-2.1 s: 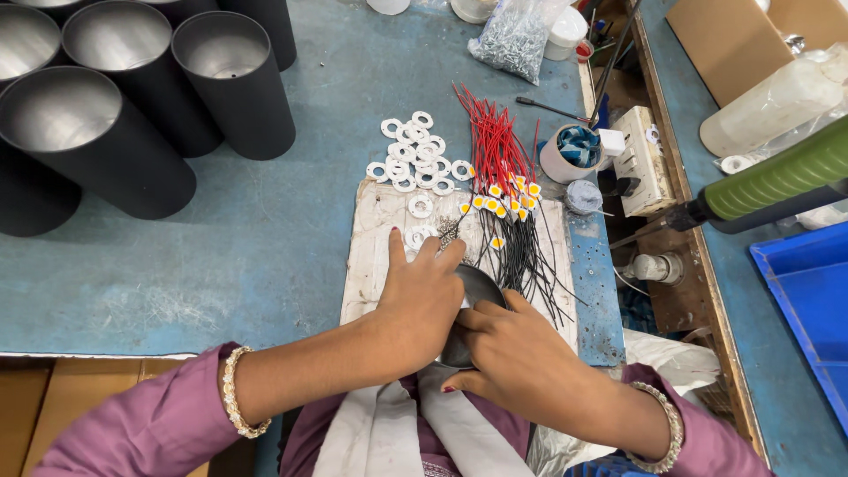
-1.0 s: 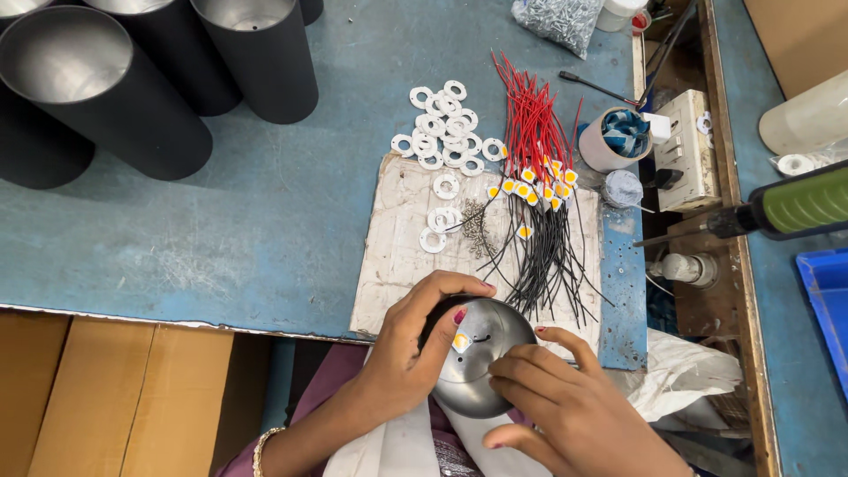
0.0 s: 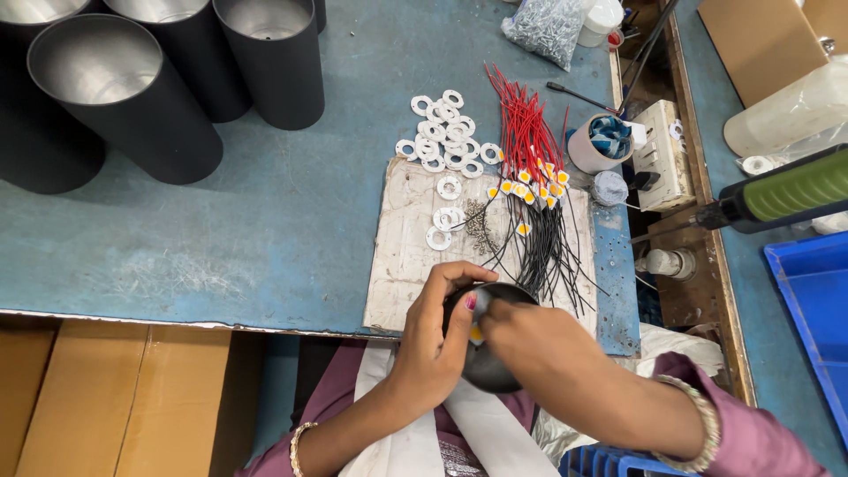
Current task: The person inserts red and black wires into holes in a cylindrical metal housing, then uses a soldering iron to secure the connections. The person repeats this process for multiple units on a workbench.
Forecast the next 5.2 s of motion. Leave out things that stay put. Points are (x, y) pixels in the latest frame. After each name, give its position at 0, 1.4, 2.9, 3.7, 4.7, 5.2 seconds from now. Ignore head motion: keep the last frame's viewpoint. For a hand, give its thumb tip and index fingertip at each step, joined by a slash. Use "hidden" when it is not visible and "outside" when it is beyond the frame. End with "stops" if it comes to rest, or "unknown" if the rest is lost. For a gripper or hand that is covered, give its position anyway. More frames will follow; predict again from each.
black cylindrical metal housing: (493, 337) (489, 307) stops
LED chip with red and black wires: (476, 333) (570, 293) (541, 314) (537, 302) (531, 301) (528, 298)
left hand: (467, 296)/(483, 276) (507, 371)/(432, 269) (454, 301)/(461, 286) (455, 299)/(461, 284) (462, 304)/(468, 287) (458, 293)/(463, 279)
right hand: (519, 352)/(497, 334) (612, 313)/(616, 292) (571, 329)/(572, 305) (574, 328)/(563, 318) (559, 322)/(549, 313) (557, 319)/(546, 310)

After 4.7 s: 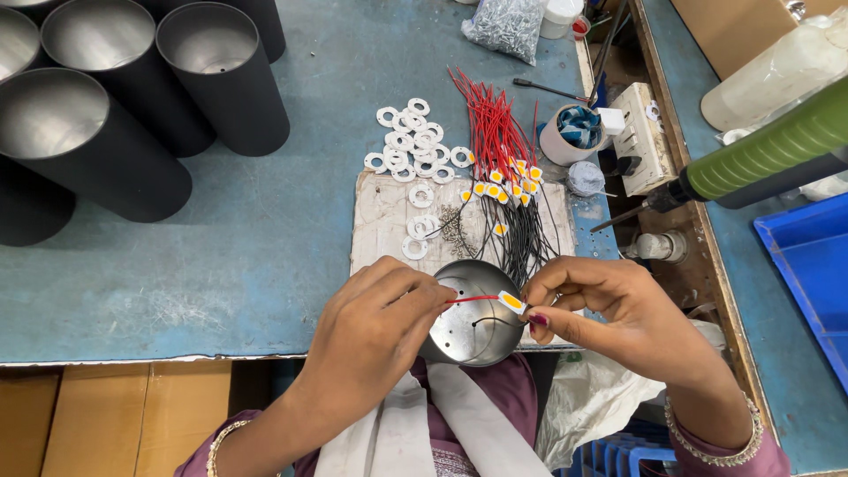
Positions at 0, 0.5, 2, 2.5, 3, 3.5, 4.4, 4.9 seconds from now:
black cylindrical metal housing: (470, 314) (470, 314) (471, 312) (466, 311) (461, 311) (461, 348) stops
LED chip with red and black wires: (511, 302) (508, 300) (477, 296) (467, 297) (453, 299) (452, 339) stops
left hand: (441, 312)/(445, 294) (435, 301)/(440, 287) (429, 297)/(439, 283) (426, 295)/(427, 290) (428, 290)/(434, 282) (420, 346)/(428, 336) (430, 344)/(433, 317) (421, 338)/(433, 311)
right hand: (543, 320)/(534, 312) (541, 317)/(530, 309) (509, 322)/(505, 305) (499, 318)/(500, 305) (480, 314)/(483, 307) (476, 349)/(483, 344) (510, 393)/(488, 354) (496, 399)/(489, 366)

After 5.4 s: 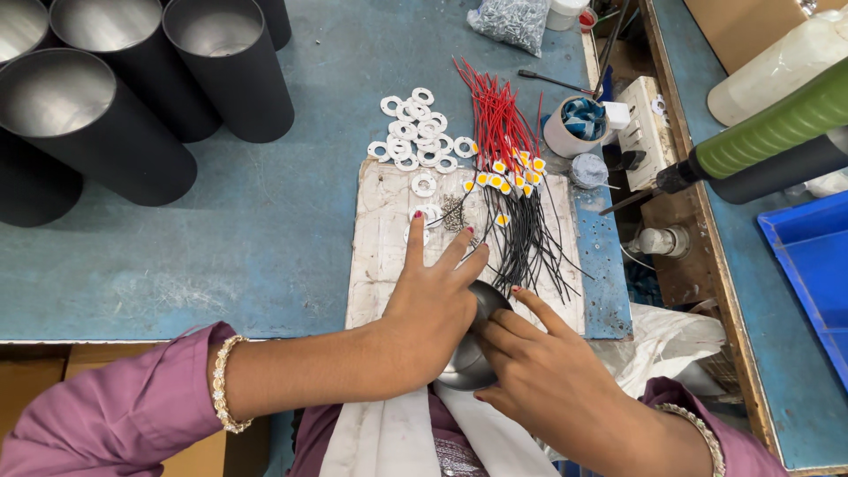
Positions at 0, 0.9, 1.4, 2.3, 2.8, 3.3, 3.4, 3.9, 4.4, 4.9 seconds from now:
black cylindrical metal housing: (465, 335) (468, 328) (468, 326) (468, 326) (469, 326) (469, 322) (470, 323) (459, 308) (476, 304) (491, 308)
LED chip with red and black wires: hidden hidden hidden hidden hidden hidden hidden (449, 312) (458, 307) (469, 311)
white plastic ring: (424, 184) (424, 184) (424, 184) (424, 184) (424, 184) (424, 184) (424, 184) (424, 184) (429, 184) (438, 205)
left hand: (447, 332)/(449, 308) (447, 325)/(449, 306) (442, 324)/(448, 303) (443, 329)/(446, 307) (442, 329)/(443, 309) (442, 323)/(446, 306) (440, 321)/(446, 304) (455, 383)/(434, 250) (480, 361)/(438, 255) (490, 363)/(457, 262)
right hand: (479, 401)/(491, 348) (471, 403)/(485, 343) (467, 414)/(488, 346) (461, 400)/(483, 342) (472, 394)/(471, 330) (476, 387)/(477, 337) (478, 385)/(477, 338) (468, 379)/(451, 315) (433, 196)/(428, 169) (442, 207)/(438, 192)

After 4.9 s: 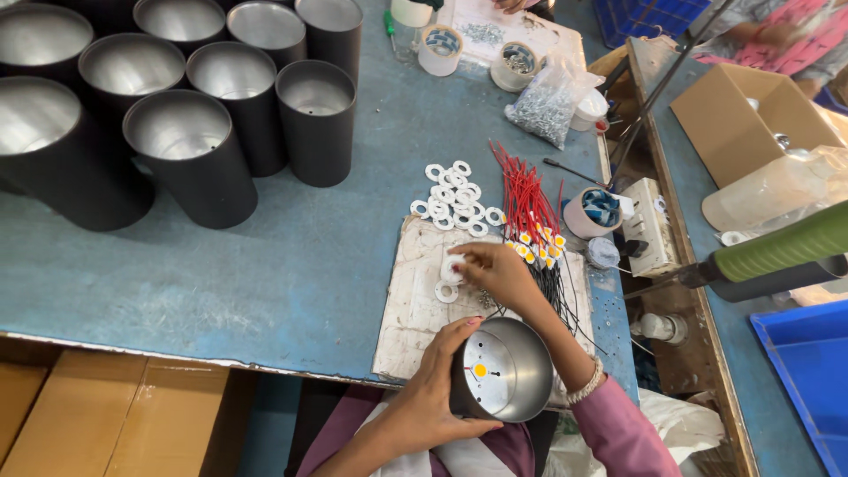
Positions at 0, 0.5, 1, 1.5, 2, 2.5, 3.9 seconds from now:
black cylindrical metal housing: (502, 371) (509, 378) (507, 382) (508, 383) (496, 384) (489, 385) (464, 389)
white plastic ring: (454, 264) (452, 270) (444, 280) (443, 280) (490, 379) (476, 376) hidden
left hand: (495, 429)/(474, 321) (502, 435)/(481, 330) (496, 439)/(478, 332) (498, 443)/(481, 334) (488, 444)/(471, 332) (485, 443)/(465, 331) (438, 384)/(457, 361)
right hand: (457, 266)/(454, 251) (439, 294)/(437, 261) (431, 294)/(434, 271) (429, 297)/(431, 269) (519, 409)/(498, 360) (497, 400)/(477, 352) (439, 443)/(441, 362)

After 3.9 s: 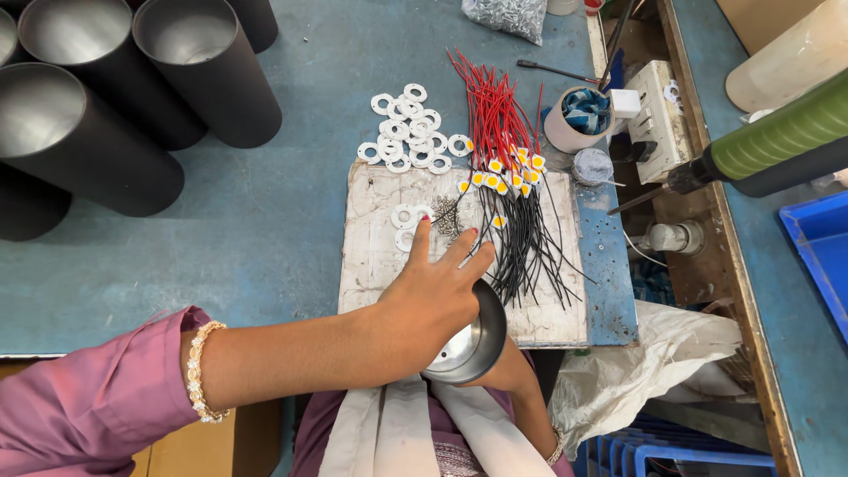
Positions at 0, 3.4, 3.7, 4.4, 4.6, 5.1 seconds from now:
black cylindrical metal housing: (458, 331) hidden (380, 294) (472, 310) (485, 305) (505, 306)
black cylindrical housing with protruding wires: hidden outside outside outside (782, 135) outside
black cylindrical housing with protruding wires: hidden outside outside outside outside (459, 20)
right hand: (441, 383)/(438, 306) outside outside outside outside outside

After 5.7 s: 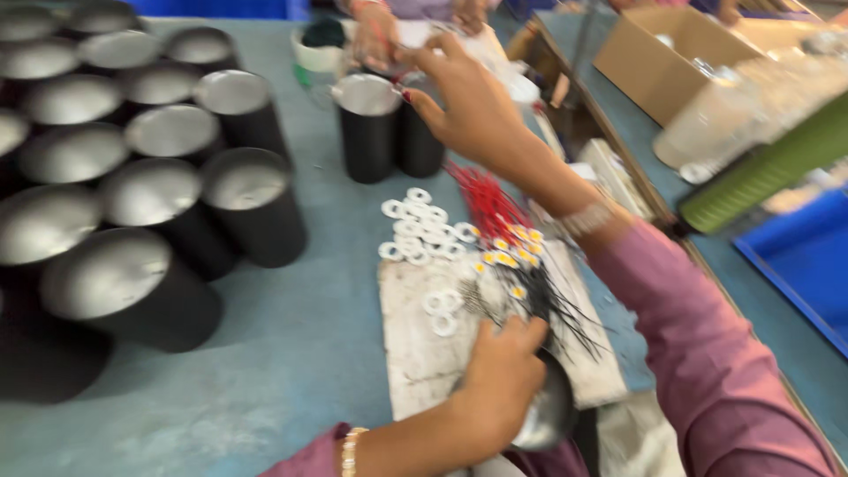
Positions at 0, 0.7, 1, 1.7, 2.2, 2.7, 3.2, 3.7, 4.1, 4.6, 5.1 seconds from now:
green electric screwdriver: (768, 172) (788, 152) (745, 162) (739, 215) (787, 319) (811, 419) (789, 384) (768, 359) (763, 374) (744, 379) (738, 380)
small metal screw: hidden hidden hidden hidden hidden (521, 428) (520, 415) (517, 399) (527, 408) (520, 413) (516, 417)
left hand: (523, 392)/(523, 385) (476, 390)/(484, 382) (472, 393)/(477, 386) (415, 274)/(420, 262) (427, 268)/(424, 263) (518, 445)/(513, 428) (518, 437)/(515, 421) (517, 419)/(515, 401) (498, 373)/(502, 365) (507, 392)/(513, 378) (516, 390)/(516, 382)
right hand: (403, 92)/(395, 45) outside/(766, 148) (813, 192)/(661, 216) (827, 231)/(677, 244) outside/(782, 292) outside outside (847, 364)/(829, 371) (847, 369)/(812, 337) (793, 380)/(766, 346) outside/(755, 345)

